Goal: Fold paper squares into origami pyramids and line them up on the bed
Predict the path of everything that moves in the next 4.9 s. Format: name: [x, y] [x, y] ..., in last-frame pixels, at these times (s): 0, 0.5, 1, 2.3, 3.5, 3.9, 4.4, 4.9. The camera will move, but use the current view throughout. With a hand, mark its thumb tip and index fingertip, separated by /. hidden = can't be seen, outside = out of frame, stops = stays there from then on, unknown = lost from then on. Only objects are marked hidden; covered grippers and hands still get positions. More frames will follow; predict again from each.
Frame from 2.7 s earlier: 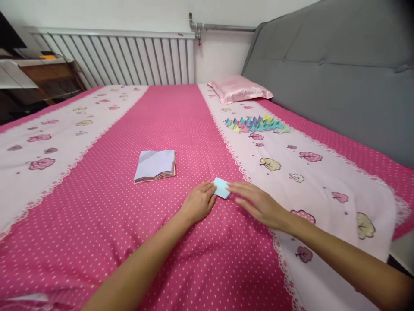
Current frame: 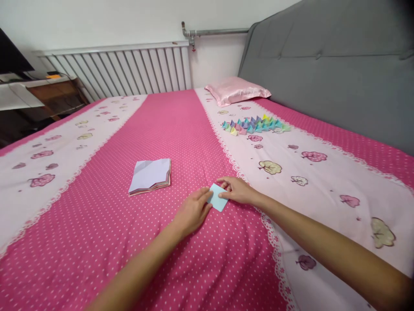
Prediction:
light blue folded origami paper: [218, 197] [201, 190] [201, 190] [202, 191] [202, 190] [200, 185] [200, 191] [200, 192]
left hand: [212, 202]/[215, 191] [200, 202]/[199, 186] [193, 199]/[197, 192] [195, 190]/[197, 189] [188, 199]/[196, 188] [194, 195]/[197, 187] [193, 194]/[192, 189] [191, 196]/[194, 189]
right hand: [220, 195]/[216, 181] [203, 188]/[198, 175] [211, 192]/[203, 187] [203, 189]/[202, 187] [215, 192]/[202, 185] [207, 184]/[204, 184] [205, 190]/[203, 181] [205, 191]/[202, 183]

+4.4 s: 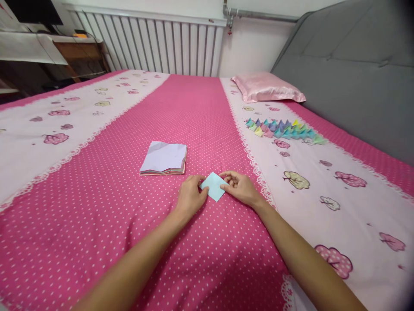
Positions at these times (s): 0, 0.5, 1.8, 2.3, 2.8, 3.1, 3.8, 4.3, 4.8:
light blue folded origami paper: [214, 186] [214, 186] [213, 186] [213, 188] [213, 187] [213, 186] [202, 174] [208, 180] [206, 178]
left hand: [206, 187]/[206, 181] [204, 189]/[208, 182] [216, 195]/[212, 193] [212, 197]/[205, 194] [212, 197]/[197, 198] [212, 198]/[198, 188] [207, 181]/[205, 179] [211, 189]/[208, 189] [208, 183]/[207, 185]
right hand: [221, 186]/[219, 176] [220, 187]/[218, 177] [218, 195]/[213, 188] [218, 195]/[218, 190] [218, 194]/[229, 193] [220, 188]/[223, 179] [206, 175]/[207, 164] [215, 174]/[215, 172] [213, 179]/[212, 170]

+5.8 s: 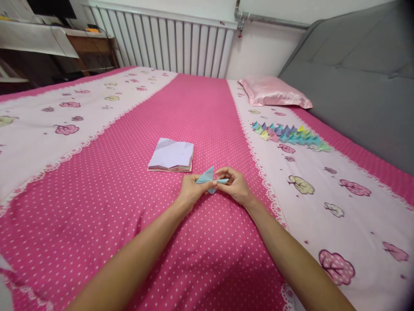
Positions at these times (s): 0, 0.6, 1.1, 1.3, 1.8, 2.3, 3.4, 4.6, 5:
light blue folded origami paper: [210, 179] [210, 181] [212, 182] [211, 181] [211, 180] [213, 182] [218, 184] [220, 191] [221, 188]
left hand: [219, 182]/[214, 187] [219, 181]/[212, 188] [218, 184]/[212, 193] [217, 183]/[212, 191] [215, 182]/[210, 190] [218, 184]/[213, 191] [218, 182]/[214, 186] [213, 188]/[213, 189] [206, 183]/[206, 185]
right hand: [214, 186]/[217, 174] [217, 182]/[216, 181] [219, 184]/[218, 183] [220, 182]/[219, 182] [225, 179]/[224, 179] [220, 184]/[222, 173] [218, 182]/[216, 177] [216, 187]/[215, 188] [219, 183]/[219, 184]

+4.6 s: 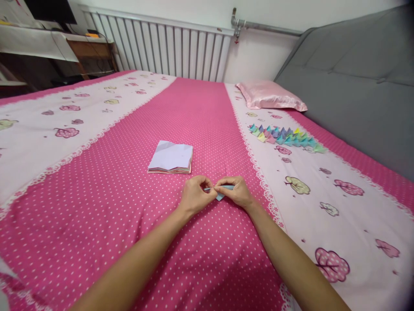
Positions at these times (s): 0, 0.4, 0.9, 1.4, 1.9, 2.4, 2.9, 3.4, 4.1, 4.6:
light blue folded origami paper: [219, 192] [220, 189] [218, 181] [216, 181] [214, 180] [220, 187] [224, 183] [227, 180] [210, 181] [218, 180]
left hand: [212, 189]/[212, 190] [206, 185]/[206, 186] [225, 190]/[221, 186] [212, 180]/[215, 182] [211, 179]/[213, 180] [215, 183]/[219, 180] [225, 192]/[219, 174] [227, 192]/[222, 181] [214, 185]/[217, 177] [221, 183]/[224, 182]
right hand: [215, 188]/[214, 189] [218, 184]/[218, 185] [220, 178]/[220, 178] [222, 181]/[218, 178] [219, 186]/[215, 178] [216, 187]/[213, 174] [222, 182]/[219, 178] [224, 181]/[220, 176] [217, 185]/[207, 175] [217, 185]/[217, 168]

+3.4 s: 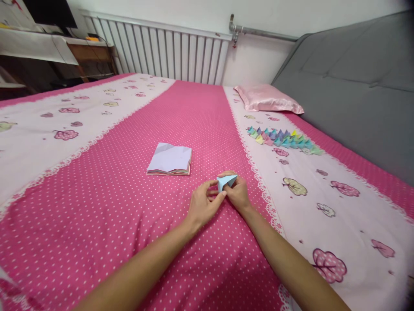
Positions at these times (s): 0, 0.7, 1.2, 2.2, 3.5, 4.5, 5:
light blue folded origami paper: [225, 181] [209, 182] [216, 182] [216, 191] stops
left hand: [225, 193]/[221, 182] [213, 186]/[216, 179] [219, 184]/[222, 184] [216, 199]/[219, 200] [208, 197]/[213, 195] [209, 187]/[208, 187] [212, 189]/[211, 187]
right hand: [222, 182]/[219, 177] [216, 186]/[206, 177] [216, 187]/[215, 169] [214, 181]/[214, 186] [222, 197]/[215, 187] [219, 187]/[219, 187] [216, 189]/[215, 187]

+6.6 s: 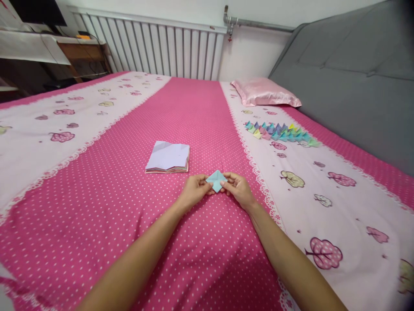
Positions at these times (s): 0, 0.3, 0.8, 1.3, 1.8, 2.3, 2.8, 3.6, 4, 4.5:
right hand: [220, 182]/[218, 177] [220, 184]/[217, 180] [219, 186]/[221, 183] [220, 186]/[219, 184] [220, 186]/[220, 186] [223, 182]/[222, 181] [219, 186]/[218, 183] [217, 187]/[218, 188] [219, 186]/[219, 187] [224, 180]/[224, 180]

